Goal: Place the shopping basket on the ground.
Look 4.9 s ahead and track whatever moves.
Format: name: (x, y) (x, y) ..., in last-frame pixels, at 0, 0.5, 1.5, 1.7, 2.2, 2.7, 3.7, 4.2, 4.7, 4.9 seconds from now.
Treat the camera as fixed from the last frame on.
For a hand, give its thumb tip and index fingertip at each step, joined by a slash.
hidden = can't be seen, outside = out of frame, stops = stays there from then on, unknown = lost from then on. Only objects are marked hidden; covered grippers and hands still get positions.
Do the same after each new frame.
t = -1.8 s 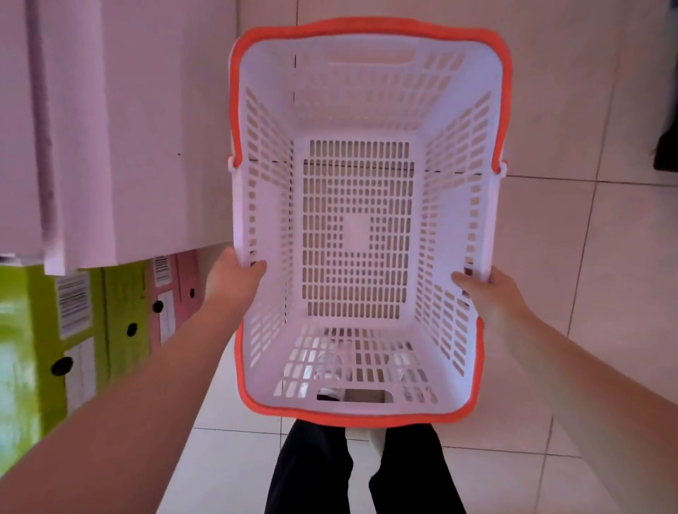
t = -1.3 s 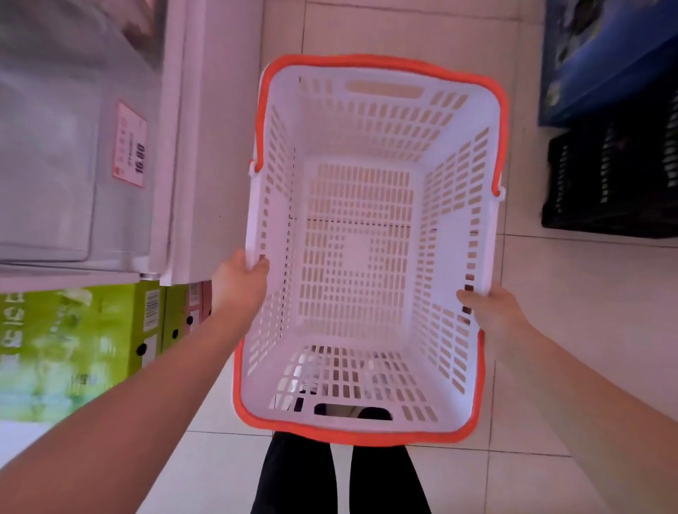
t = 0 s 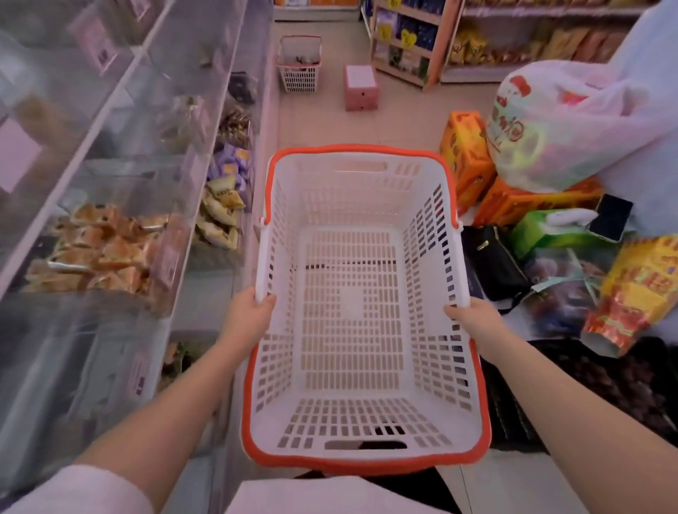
white shopping basket with orange handles: (360, 305) (357, 179) (337, 73) (341, 58) (336, 36) (321, 29) (315, 86) (322, 98) (305, 105) (306, 111)
left hand: (273, 293)/(272, 294) (293, 152)/(290, 157) (296, 29)/(296, 36) (304, 16)/(305, 21) outside outside (334, 50)/(333, 55) (330, 68)/(327, 73) (326, 89)/(323, 91) (329, 96)/(327, 99)
right hand: (444, 308)/(442, 304) (420, 150)/(420, 152) (376, 47)/(376, 48) (377, 28)/(378, 31) (366, 5)/(368, 10) outside (328, 59)/(330, 57) (325, 69)/(328, 72) (324, 81)/(325, 82) (329, 87)/(329, 85)

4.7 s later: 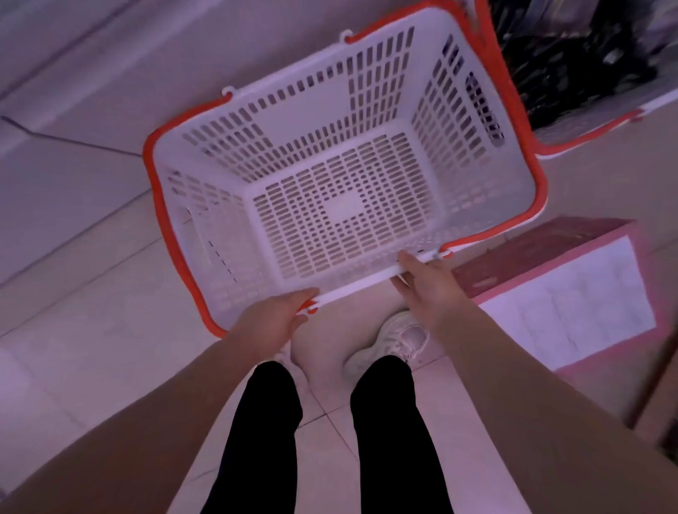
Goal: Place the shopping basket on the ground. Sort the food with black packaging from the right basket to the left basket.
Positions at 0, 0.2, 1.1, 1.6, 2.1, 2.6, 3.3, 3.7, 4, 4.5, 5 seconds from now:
white shopping basket with orange handles: (341, 175) (341, 178) (312, 175) stops
handful of black snack packets: hidden hidden hidden hidden hidden hidden hidden hidden (600, 20) (582, 49) (596, 32)
handful of black snack packets: hidden hidden hidden hidden hidden hidden hidden hidden (542, 52) (545, 82) (539, 90)
left hand: (308, 310)/(320, 282) (323, 301)/(333, 284) (383, 251)/(382, 236) unknown
right hand: (395, 253)/(404, 249) (403, 261)/(406, 264) (464, 235)/(457, 241) unknown

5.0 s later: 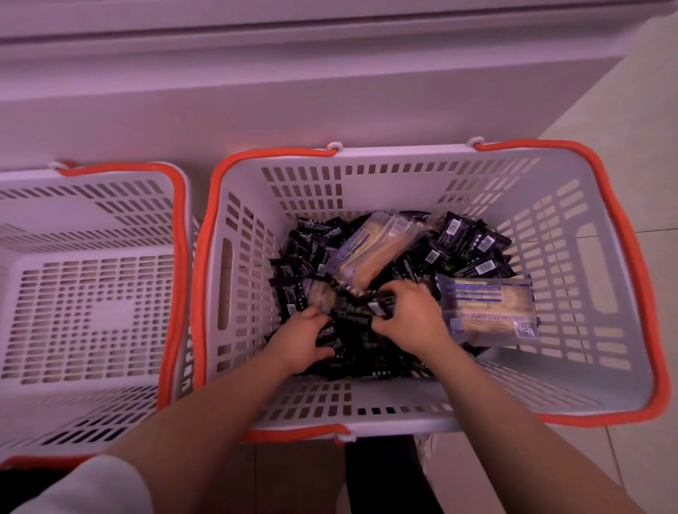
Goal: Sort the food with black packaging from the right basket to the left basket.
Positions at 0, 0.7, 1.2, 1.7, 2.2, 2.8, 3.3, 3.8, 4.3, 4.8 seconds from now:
handful of black snack packets: (379, 305) (408, 277) (438, 283) (258, 228) (110, 340) hidden hidden hidden hidden hidden
handful of black snack packets: (331, 335) (345, 321) (344, 327) (194, 294) (70, 359) hidden hidden hidden hidden hidden
small bunch of black snack packets: hidden hidden hidden hidden hidden hidden (333, 360) (353, 354) (350, 352) (299, 278)
left hand: (335, 347)/(333, 312) (351, 334)/(342, 299) (352, 344)/(343, 312) (206, 312)/(187, 262) (89, 381)/(62, 371) (127, 338)/(149, 312) (314, 355)/(318, 327) (337, 362)/(341, 328) (341, 359)/(340, 326) (310, 286)/(297, 278)
right hand: (371, 315)/(381, 284) (386, 297)/(428, 250) (414, 302)/(443, 268) (226, 250)/(225, 217) (81, 385)/(134, 319) (186, 339)/(186, 305) (395, 354)/(417, 330) (373, 366)/(380, 322) (364, 366)/(375, 333) (363, 272)/(364, 280)

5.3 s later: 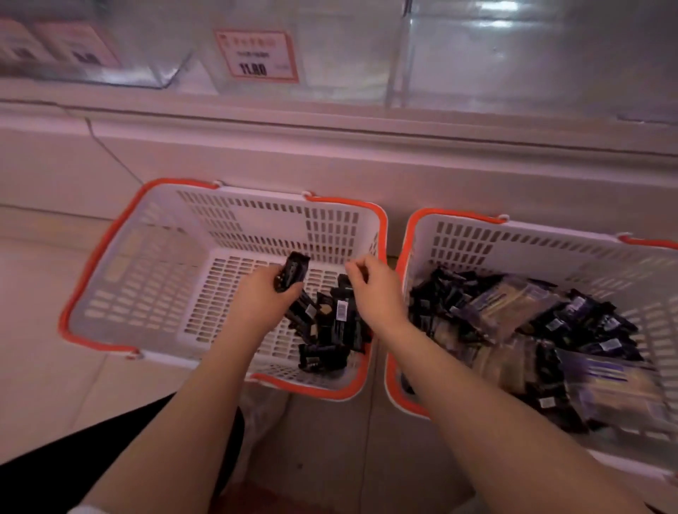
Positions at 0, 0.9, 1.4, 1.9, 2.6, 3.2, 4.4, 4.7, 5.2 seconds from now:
handful of black snack packets: hidden hidden hidden (470, 288) (465, 315) (498, 310) hidden hidden hidden
small bunch of black snack packets: hidden hidden (435, 372) (443, 312) (435, 311) (437, 335) hidden hidden hidden
left hand: (301, 279)/(293, 275) (438, 343)/(443, 332) (427, 371)/(431, 346) (444, 308)/(432, 305) (435, 336)/(431, 297) (433, 342)/(434, 314) (331, 350)/(327, 338) (407, 309)/(417, 299) (419, 365)/(420, 363)
right hand: (346, 263)/(348, 275) (448, 395)/(454, 365) (480, 371)/(480, 363) (473, 291)/(480, 282) (462, 329)/(470, 301) (479, 308)/(490, 296) (359, 310)/(352, 297) (469, 335)/(467, 327) (505, 352)/(502, 329)

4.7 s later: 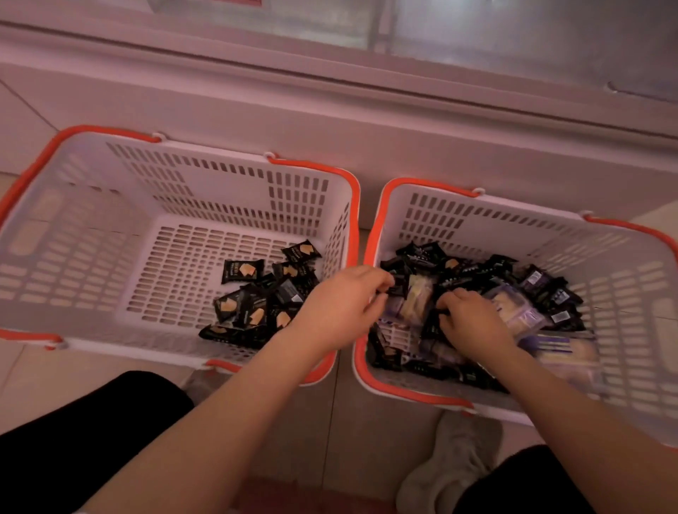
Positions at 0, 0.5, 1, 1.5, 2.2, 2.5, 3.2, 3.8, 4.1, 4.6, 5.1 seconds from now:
handful of black snack packets: hidden (400, 359) (402, 353) (404, 346) (417, 263) (424, 262) (426, 264) (442, 231) (314, 206) (221, 278) hidden
handful of black snack packets: hidden hidden hidden (445, 312) (454, 285) (455, 284) (474, 278) (512, 226) (402, 203) (285, 277) hidden
left hand: (383, 289)/(392, 277) (387, 341)/(388, 338) (412, 332)/(401, 329) (401, 365)/(387, 351) (411, 283)/(406, 245) (420, 308)/(425, 248) (418, 284)/(418, 252) (445, 234)/(441, 207) (317, 219)/(311, 189) (225, 292)/(209, 273) (311, 292)/(314, 273)
right hand: (439, 312)/(437, 303) (469, 326)/(467, 303) (443, 322)/(433, 286) (443, 323)/(448, 293) (462, 294)/(457, 261) (459, 299)/(461, 263) (472, 287)/(480, 258) (492, 231)/(512, 202) (387, 212)/(401, 174) (279, 299)/(301, 242) (383, 294)/(366, 263)

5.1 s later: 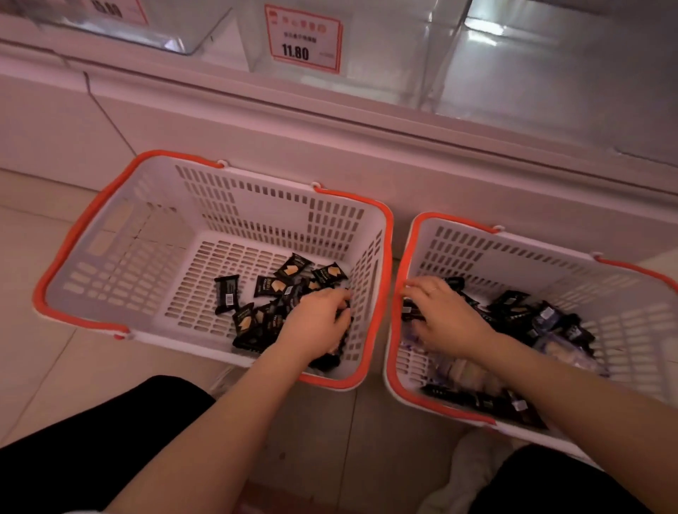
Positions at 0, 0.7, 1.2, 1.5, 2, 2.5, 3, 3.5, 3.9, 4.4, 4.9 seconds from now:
large bunch of black snack packets: hidden (482, 321) (469, 322) (470, 333) (511, 308) (494, 319) (495, 329) (514, 326) (523, 297) (327, 270) (301, 281)
left hand: (350, 305)/(351, 289) (421, 316)/(419, 296) (434, 311)/(423, 294) (453, 284)/(442, 279) (451, 301)/(447, 290) (478, 315)/(478, 303) (478, 330)/(472, 313) (479, 336)/(478, 315) (508, 292)/(492, 269) (315, 268)/(314, 251) (355, 306)/(365, 289)
right hand: (413, 313)/(398, 284) (476, 319)/(485, 312) (453, 329)/(470, 311) (456, 340)/(470, 318) (493, 321)/(509, 305) (491, 344)/(494, 330) (488, 348)/(499, 336) (512, 328)/(529, 318) (549, 288)/(523, 285) (331, 266)/(346, 246) (370, 282)/(361, 269)

